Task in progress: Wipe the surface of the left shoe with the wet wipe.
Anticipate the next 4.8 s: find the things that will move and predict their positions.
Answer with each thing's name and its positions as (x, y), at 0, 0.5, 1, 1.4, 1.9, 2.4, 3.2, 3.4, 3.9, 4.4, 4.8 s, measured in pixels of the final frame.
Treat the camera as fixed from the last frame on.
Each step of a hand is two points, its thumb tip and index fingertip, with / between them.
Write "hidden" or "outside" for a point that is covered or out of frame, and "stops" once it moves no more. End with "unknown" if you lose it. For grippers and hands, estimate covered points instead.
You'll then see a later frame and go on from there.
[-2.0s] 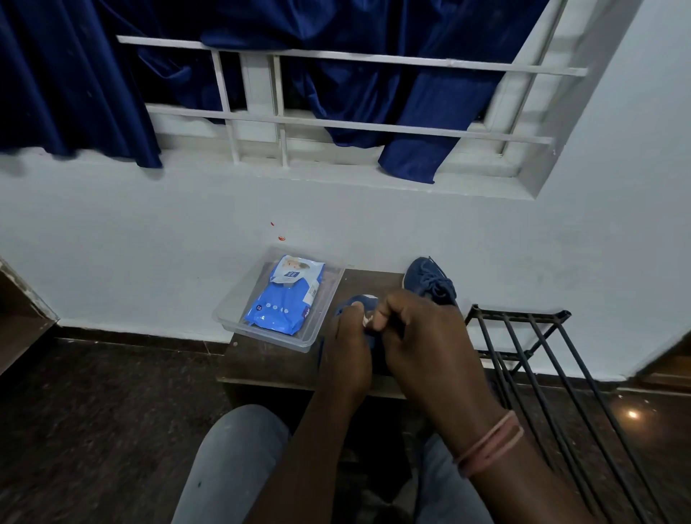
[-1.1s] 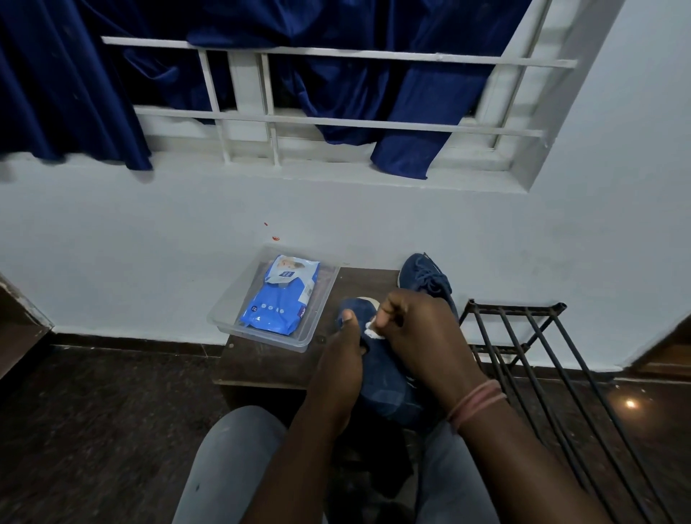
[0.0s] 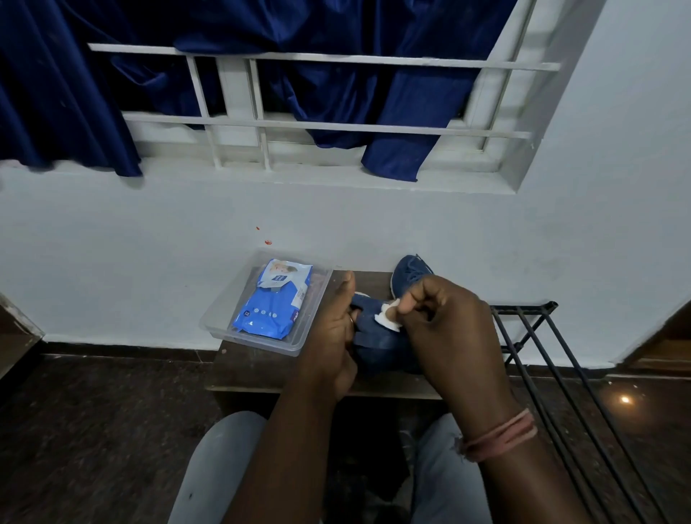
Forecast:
navy blue sneaker: (378, 338) (372, 326) (392, 292) (385, 301) (389, 289) (386, 289) (391, 293) (384, 297) (395, 299) (392, 290) (395, 267)
crumpled white wet wipe: (388, 317) (385, 311) (368, 312) (399, 293) (378, 305) (386, 300) (381, 311) (391, 304) (404, 302) (412, 298) (395, 280)
left hand: (356, 276)/(383, 304) (373, 297)/(382, 305) (352, 281)/(371, 291) (353, 281)/(370, 290) (353, 279)/(370, 285) (348, 280)/(361, 289) (355, 285)/(373, 294) (361, 285)/(379, 293) (367, 272)/(395, 285) (382, 272)/(401, 276) (365, 266)/(391, 267)
right hand: (401, 311)/(402, 317) (396, 311)/(392, 316) (372, 332)/(368, 332) (410, 306)/(409, 308) (387, 314)/(389, 319) (397, 309)/(399, 317) (392, 319)/(392, 322) (405, 307)/(401, 309) (414, 301)/(429, 306) (417, 297)/(427, 297) (404, 284)/(400, 277)

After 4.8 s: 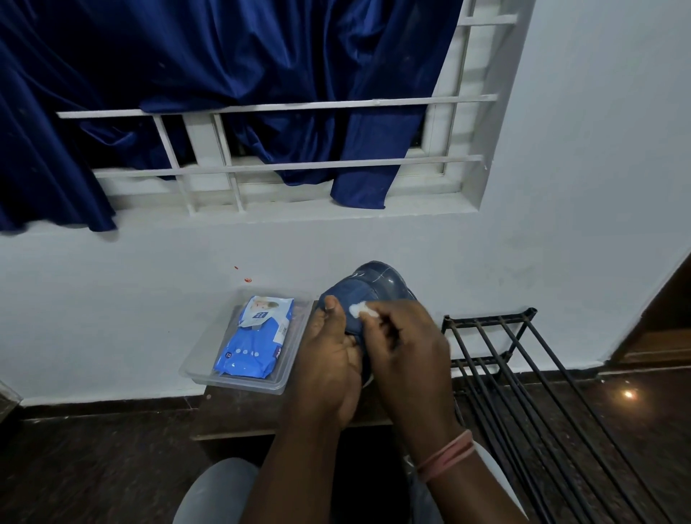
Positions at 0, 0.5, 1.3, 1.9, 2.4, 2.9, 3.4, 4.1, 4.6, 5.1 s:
navy blue sneaker: (363, 297) (354, 295) (337, 296) (306, 332) (305, 313) (304, 326) (307, 325) (308, 332) (325, 331) (322, 325)
crumpled white wet wipe: (362, 310) (341, 321) (347, 295) (353, 354) (314, 336) (340, 342) (339, 353) (357, 359) (358, 336) (350, 329)
left hand: (333, 299)/(360, 297) (318, 296)/(348, 302) (334, 306)/(342, 292) (259, 315)/(271, 303) (282, 311)/(295, 309) (273, 314)/(285, 309) (275, 317)/(284, 307) (254, 297)/(287, 294) (308, 297)/(311, 287) (296, 297)/(300, 290)
right hand: (371, 314)/(366, 307) (347, 330)/(342, 322) (350, 297)/(346, 297) (356, 352)/(358, 352) (317, 337)/(313, 333) (338, 345)/(332, 346) (339, 349)/(332, 352) (363, 354)/(362, 353) (364, 345)/(362, 331) (357, 336)/(350, 327)

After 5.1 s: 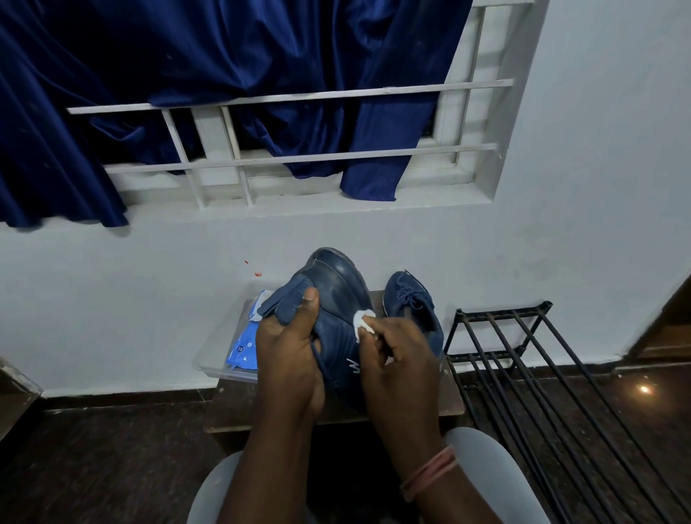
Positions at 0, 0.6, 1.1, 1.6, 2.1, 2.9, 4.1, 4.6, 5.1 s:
navy blue sneaker: (335, 319) (332, 308) (341, 340) (341, 339) (356, 307) (353, 367) (338, 376) (342, 392) (338, 399)
crumpled white wet wipe: (363, 323) (342, 303) (351, 291) (355, 298) (375, 318) (373, 368) (342, 435) (379, 367) (354, 384)
left hand: (308, 291)/(311, 283) (325, 302)/(332, 296) (326, 304)/(327, 294) (331, 300)/(326, 287) (359, 322)/(348, 295) (347, 340)/(355, 340) (329, 346)/(333, 361) (329, 355)/(334, 366) (325, 368)/(330, 380)
right hand: (371, 330)/(363, 321) (348, 314)/(341, 299) (361, 289)/(351, 281) (368, 304)/(357, 292) (385, 318)/(379, 306) (382, 364)/(374, 363) (351, 435)/(335, 437) (380, 365)/(373, 361) (350, 381)/(355, 389)

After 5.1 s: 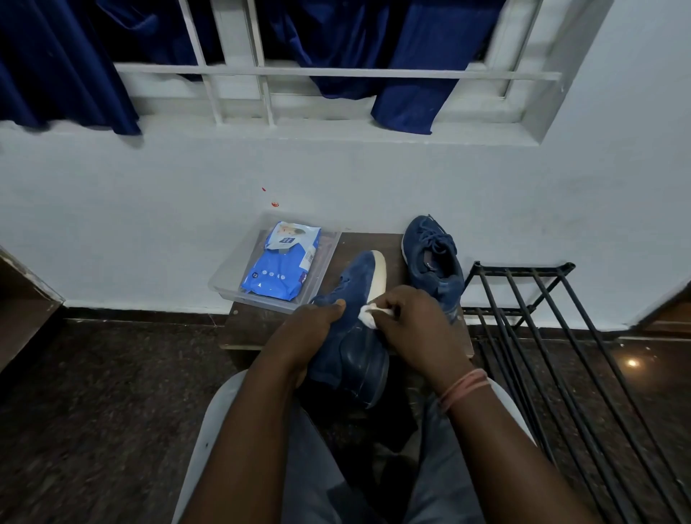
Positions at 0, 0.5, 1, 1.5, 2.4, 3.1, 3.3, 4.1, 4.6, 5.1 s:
navy blue sneaker: (353, 330) (351, 325) (356, 326) (357, 323) (361, 319) (376, 266) (385, 265) (343, 274) (346, 293) (347, 284)
crumpled white wet wipe: (371, 316) (364, 335) (373, 312) (373, 327) (376, 295) (418, 252) (414, 246) (388, 289) (387, 283) (328, 301)
left hand: (344, 298)/(345, 311) (348, 295)/(347, 303) (352, 290)/(345, 304) (347, 295)/(345, 303) (345, 292)/(342, 300) (360, 230)/(383, 242) (380, 237)/(399, 242) (308, 254)/(331, 251) (316, 289)/(329, 284) (322, 264)/(334, 272)
right hand: (368, 313)/(372, 321) (363, 332)/(358, 334) (374, 307)/(387, 322) (377, 323)/(396, 333) (391, 295)/(382, 298) (426, 248)/(419, 241) (427, 249)/(421, 233) (385, 284)/(380, 284) (384, 278)/(379, 279) (341, 302)/(328, 293)

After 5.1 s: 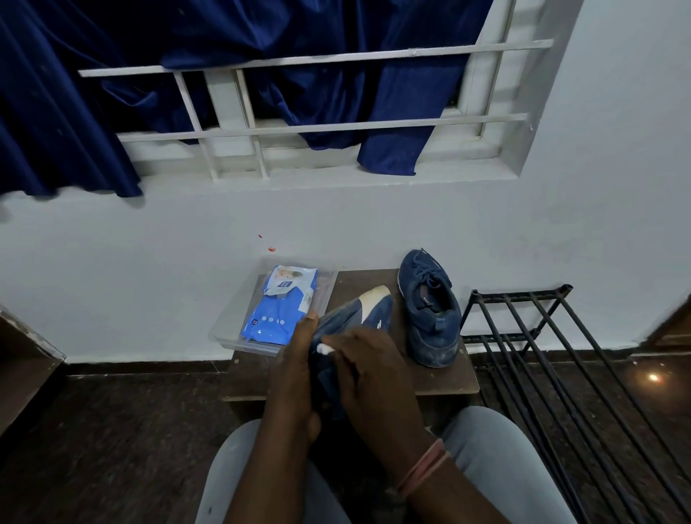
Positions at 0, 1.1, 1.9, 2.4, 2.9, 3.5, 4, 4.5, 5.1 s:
navy blue sneaker: (343, 330) (329, 331) (331, 340) (324, 342) (318, 336) (315, 338) (322, 337) (319, 334) (346, 359)
crumpled white wet wipe: (325, 349) (316, 333) (355, 328) (353, 306) (351, 291) (347, 290) (362, 326) (354, 302) (373, 334)
left hand: (317, 312)/(330, 317) (297, 316)/(325, 322) (313, 331)/(314, 339) (306, 335)/(314, 342) (298, 333)/(311, 345) (281, 336)/(300, 356) (275, 363)/(283, 368) (260, 354)/(268, 366) (319, 391)/(343, 392)
right hand: (338, 349)/(325, 341) (330, 332)/(315, 329) (365, 337)/(352, 324) (356, 306)/(352, 311) (353, 290)/(346, 287) (346, 290)/(342, 293) (360, 329)/(354, 321) (362, 301)/(358, 305) (378, 335)/(373, 326)

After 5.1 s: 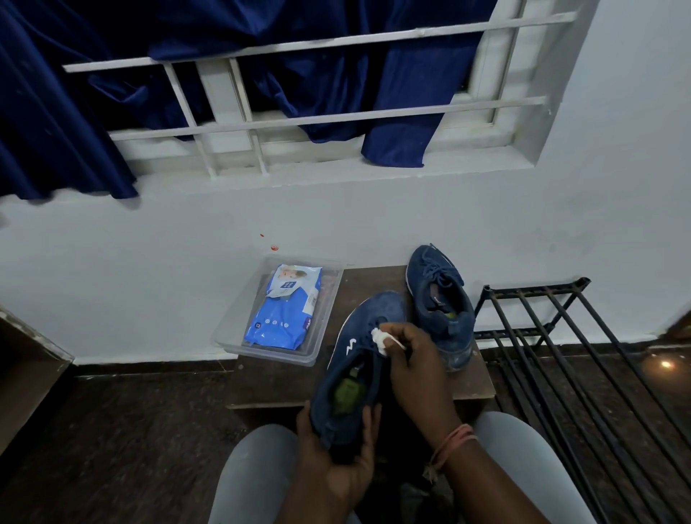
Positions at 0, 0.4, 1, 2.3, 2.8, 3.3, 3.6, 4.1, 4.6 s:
navy blue sneaker: (354, 365) (357, 361) (365, 356) (348, 364) (362, 372) (360, 365) (361, 366) (366, 358) (356, 379)
crumpled white wet wipe: (382, 339) (382, 341) (401, 331) (365, 336) (364, 338) (363, 340) (374, 339) (396, 338) (386, 344)
left hand: (326, 401)/(352, 399) (313, 381)/(346, 387) (366, 346)/(352, 340) (369, 378)/(357, 354) (376, 374)/(357, 357) (376, 367)/(355, 350) (377, 365)/(355, 347) (385, 370)/(354, 344) (375, 383)/(360, 329)
right hand: (387, 340)/(382, 330) (389, 344)/(381, 337) (416, 327)/(409, 322) (365, 332)/(373, 337) (358, 334)/(363, 335) (366, 325)/(370, 326) (363, 336)/(367, 339) (400, 332)/(401, 334) (391, 348)/(388, 356)

